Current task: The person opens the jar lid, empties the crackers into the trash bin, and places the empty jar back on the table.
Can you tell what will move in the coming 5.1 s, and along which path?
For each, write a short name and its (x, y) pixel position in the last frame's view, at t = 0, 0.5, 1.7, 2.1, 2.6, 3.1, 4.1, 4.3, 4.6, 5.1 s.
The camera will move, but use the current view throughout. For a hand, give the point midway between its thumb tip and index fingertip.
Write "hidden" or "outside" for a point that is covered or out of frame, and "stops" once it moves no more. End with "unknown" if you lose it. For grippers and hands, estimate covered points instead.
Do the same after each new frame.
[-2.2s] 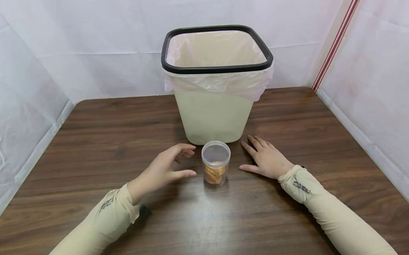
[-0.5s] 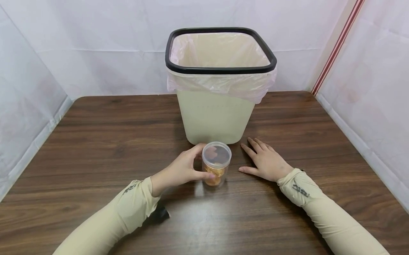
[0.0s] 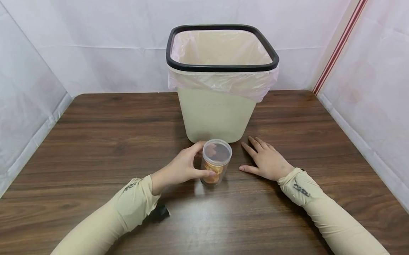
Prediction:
right hand: (236, 154) (236, 154) (237, 152) (239, 149) (239, 148) (239, 146) (234, 139) (231, 138) (223, 137) (212, 144)

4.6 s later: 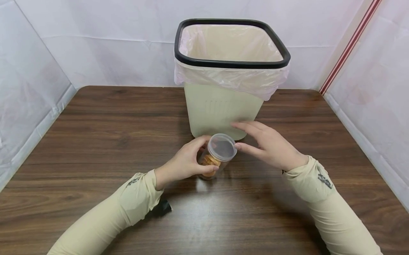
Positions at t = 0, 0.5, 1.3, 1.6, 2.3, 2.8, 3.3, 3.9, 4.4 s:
right hand: (228, 135) (217, 142) (215, 147) (215, 147) stops

